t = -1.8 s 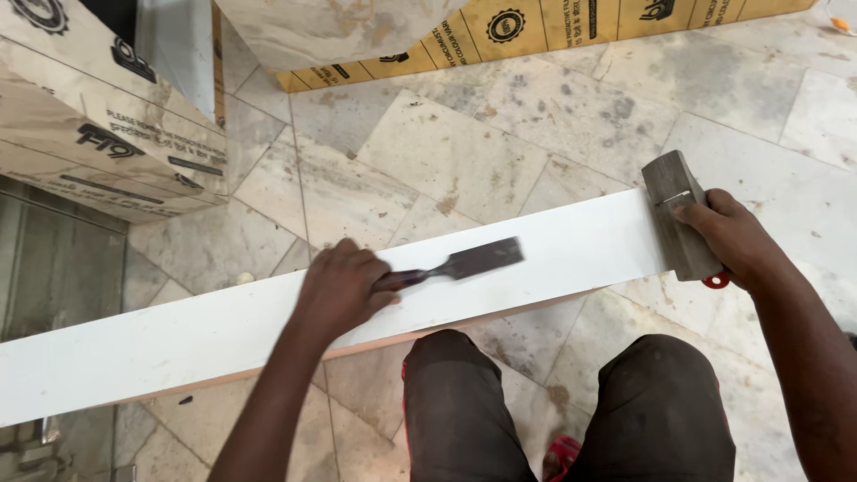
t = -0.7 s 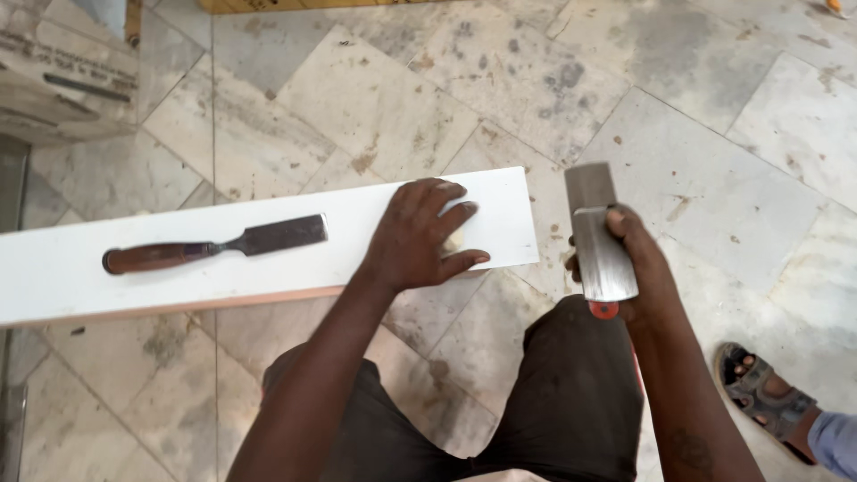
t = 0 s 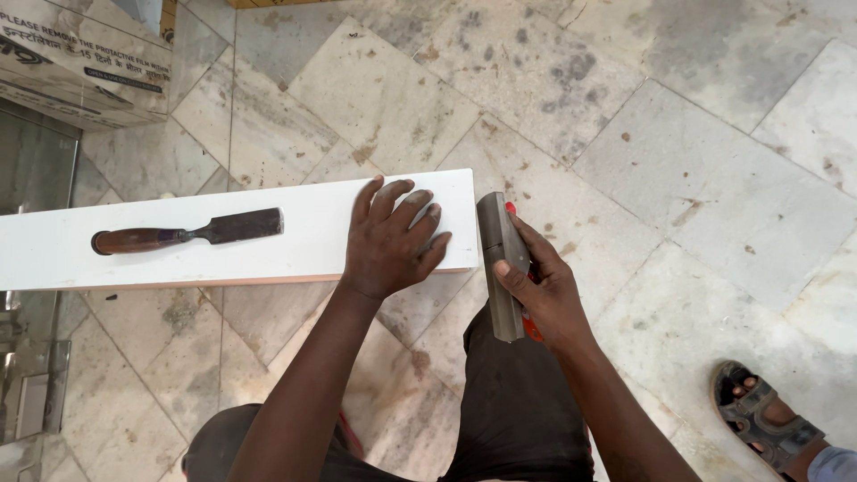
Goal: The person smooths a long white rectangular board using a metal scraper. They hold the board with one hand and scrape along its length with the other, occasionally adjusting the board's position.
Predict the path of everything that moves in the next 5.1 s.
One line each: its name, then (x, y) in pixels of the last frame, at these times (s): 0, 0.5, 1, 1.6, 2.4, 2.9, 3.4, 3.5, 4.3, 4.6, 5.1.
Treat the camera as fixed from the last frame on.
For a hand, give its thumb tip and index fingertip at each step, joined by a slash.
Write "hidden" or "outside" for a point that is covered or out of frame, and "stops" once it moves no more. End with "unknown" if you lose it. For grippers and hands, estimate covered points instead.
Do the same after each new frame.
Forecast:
metal hand plane with red knob: (502, 266) (493, 264) (486, 258) (487, 283) (487, 280) (485, 271) (490, 282) (488, 269) (482, 192) (488, 247) (483, 184)
long white laminated board: (241, 234) (216, 240) (213, 239) (210, 239) (204, 239) stops
left hand: (442, 236)/(433, 213) (456, 254)/(446, 207) (453, 221)/(453, 197) (455, 202)/(435, 158) (453, 200)/(434, 162) (445, 204)/(432, 163) (442, 200)/(432, 160) (442, 204)/(431, 164) (443, 203)/(433, 164) (441, 198)/(433, 160) (448, 200)/(437, 163)
right hand: (500, 264)/(513, 220) (501, 257)/(501, 234) (494, 250)/(489, 232) (494, 272)/(494, 239) (495, 267)/(499, 237) (493, 254)/(493, 224) (494, 262)/(497, 234) (495, 249)/(495, 222) (489, 173)/(485, 147) (497, 234)/(499, 206) (488, 167)/(486, 141)

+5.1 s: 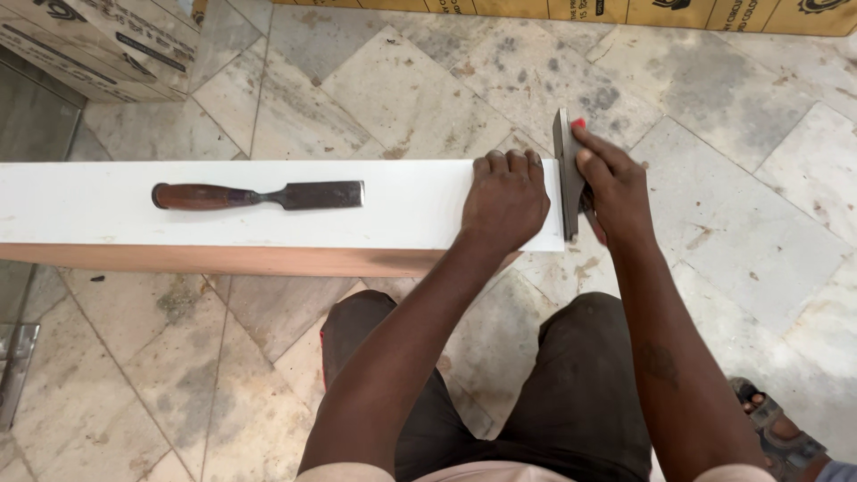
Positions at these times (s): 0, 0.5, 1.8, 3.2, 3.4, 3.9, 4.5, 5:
metal hand plane with red knob: (568, 175) (569, 217) (567, 239) (569, 252) (565, 154) (563, 182) (563, 169) (569, 257)
left hand: (535, 187)/(525, 151) (531, 188)/(522, 152) (544, 160)/(521, 163) stops
right hand: (580, 158)/(574, 136) (583, 201)/(576, 177) (581, 221)/(575, 197) (584, 230)/(579, 207) (578, 137)/(571, 117) (579, 163)/(572, 144) (578, 146)/(570, 126) (582, 241)/(575, 216)

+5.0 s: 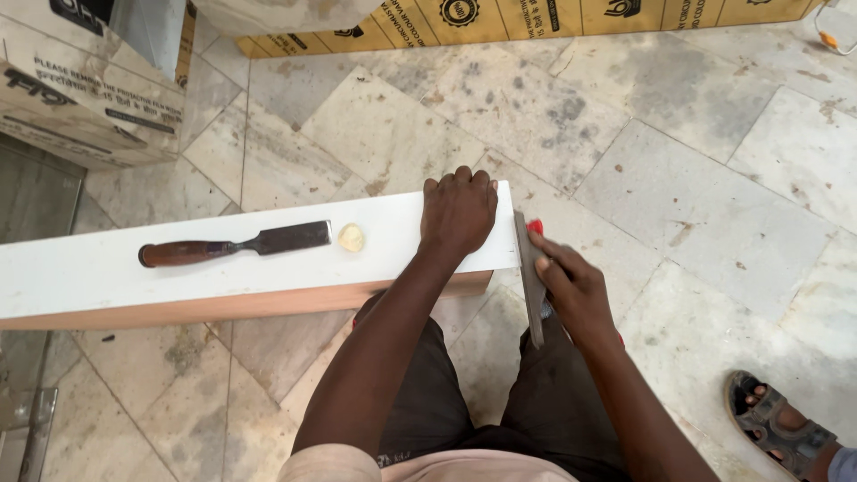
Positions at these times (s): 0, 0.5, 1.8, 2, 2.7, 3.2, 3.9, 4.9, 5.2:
metal hand plane with red knob: (532, 277) (536, 291) (519, 202) (536, 287) (525, 224) (532, 262) (520, 201) (568, 218) (560, 222)
long white laminated board: (260, 250) (252, 252) (244, 257) (246, 254) (247, 254) (254, 255) (254, 255) (380, 232) (384, 232)
left hand: (493, 187)/(481, 190) (494, 188)/(479, 189) (492, 187)/(481, 189) (492, 187)/(481, 191) (493, 187)/(481, 190) (493, 188)/(481, 192) (496, 189)/(483, 193) (518, 221)/(523, 226) (515, 213)/(518, 219)
right hand: (540, 261)/(533, 237) (546, 274)/(540, 250) (528, 189)/(522, 169) (545, 264)/(540, 240) (536, 207)/(530, 187) (539, 243)/(534, 221) (532, 186)/(523, 167) (594, 197)/(576, 180) (583, 200)/(567, 185)

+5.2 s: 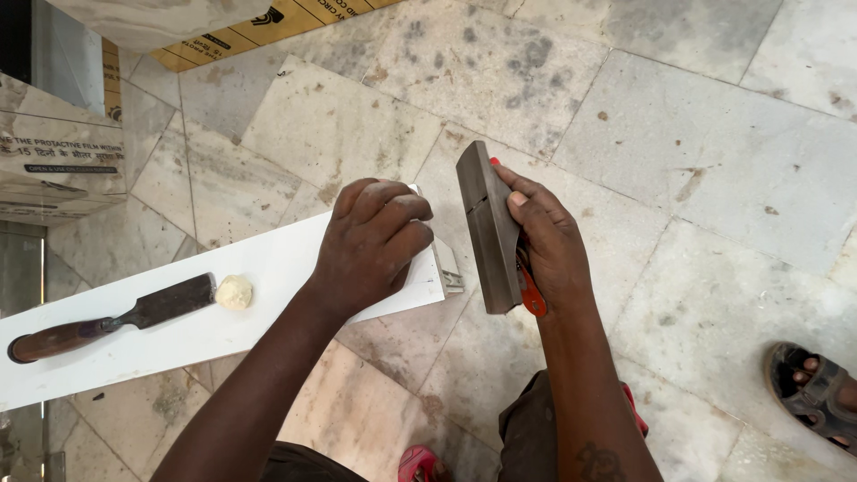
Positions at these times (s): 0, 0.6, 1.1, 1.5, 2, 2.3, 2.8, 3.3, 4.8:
metal hand plane with red knob: (491, 228) (478, 240) (483, 240) (487, 235) (486, 234) (484, 233) (471, 230) (468, 239) (480, 239)
long white laminated board: (221, 303) (235, 302) (257, 306) (270, 294) (260, 292) (256, 289) (238, 289) (226, 302) (171, 327)
left hand: (421, 230)/(424, 238) (432, 248)/(427, 251) (426, 242)/(430, 240) (438, 274)/(413, 223) (437, 257)/(415, 215) (424, 218)/(407, 181) (416, 176)/(408, 186) (436, 271)/(409, 228) (413, 179)/(403, 188)
right hand: (515, 195)/(496, 173) (497, 206)/(477, 182) (507, 203)/(484, 183) (510, 202)/(487, 182) (505, 202)/(484, 184) (503, 201)/(480, 185) (488, 201)/(469, 184) (483, 209)/(463, 189) (498, 205)/(478, 195)

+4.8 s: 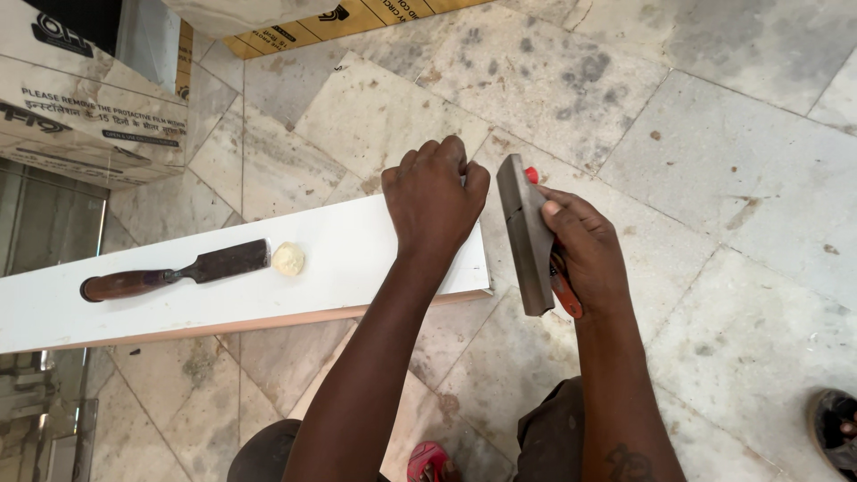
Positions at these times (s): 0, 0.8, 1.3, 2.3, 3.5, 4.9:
metal hand plane with red knob: (528, 236) (576, 220) (584, 220) hidden (377, 209) (286, 274)
wood-handled chisel: (178, 273) (178, 273) (178, 273) (182, 272) (133, 293) (162, 281)
long white laminated board: (248, 270) (199, 285) (110, 311) (36, 337) stops
left hand: (469, 170)/(459, 178) (459, 250)/(442, 202) (431, 319)/(394, 250) (263, 258)/(237, 228) (209, 300)/(195, 280) (167, 280)/(171, 271)
right hand: (551, 203)/(530, 193) (616, 192)/(563, 170) (606, 209)/(570, 182) unknown

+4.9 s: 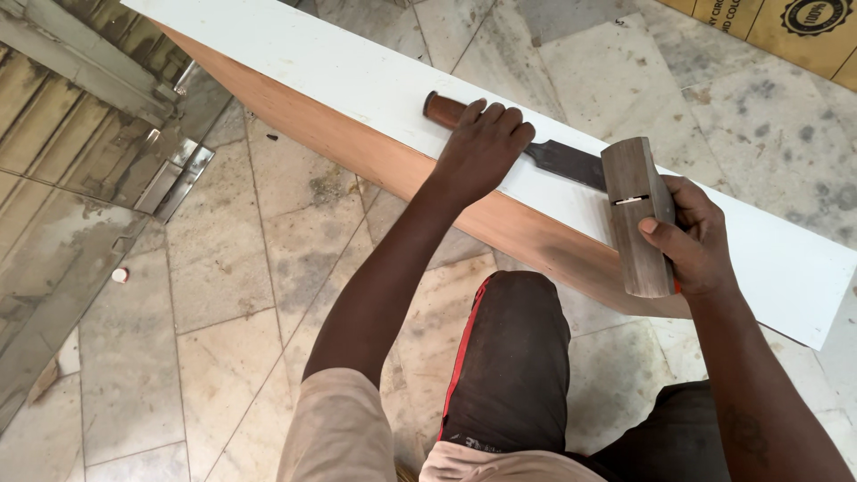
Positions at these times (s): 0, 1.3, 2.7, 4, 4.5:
metal hand plane with red knob: (640, 218) (632, 236) (820, 198) outside outside
wood-handled chisel: (520, 143) (401, 336) stops
long white laminated board: (475, 131) (475, 131) (587, 151) (628, 200) (666, 218)
left hand: (510, 142)/(519, 137) (411, 312)/(388, 314) (698, 187)/(686, 165) (691, 190)/(679, 173) (744, 213)/(715, 203)
right hand: (645, 227)/(645, 187) (634, 246)/(637, 208) (834, 178)/(761, 184) outside/(829, 219) outside/(846, 224)

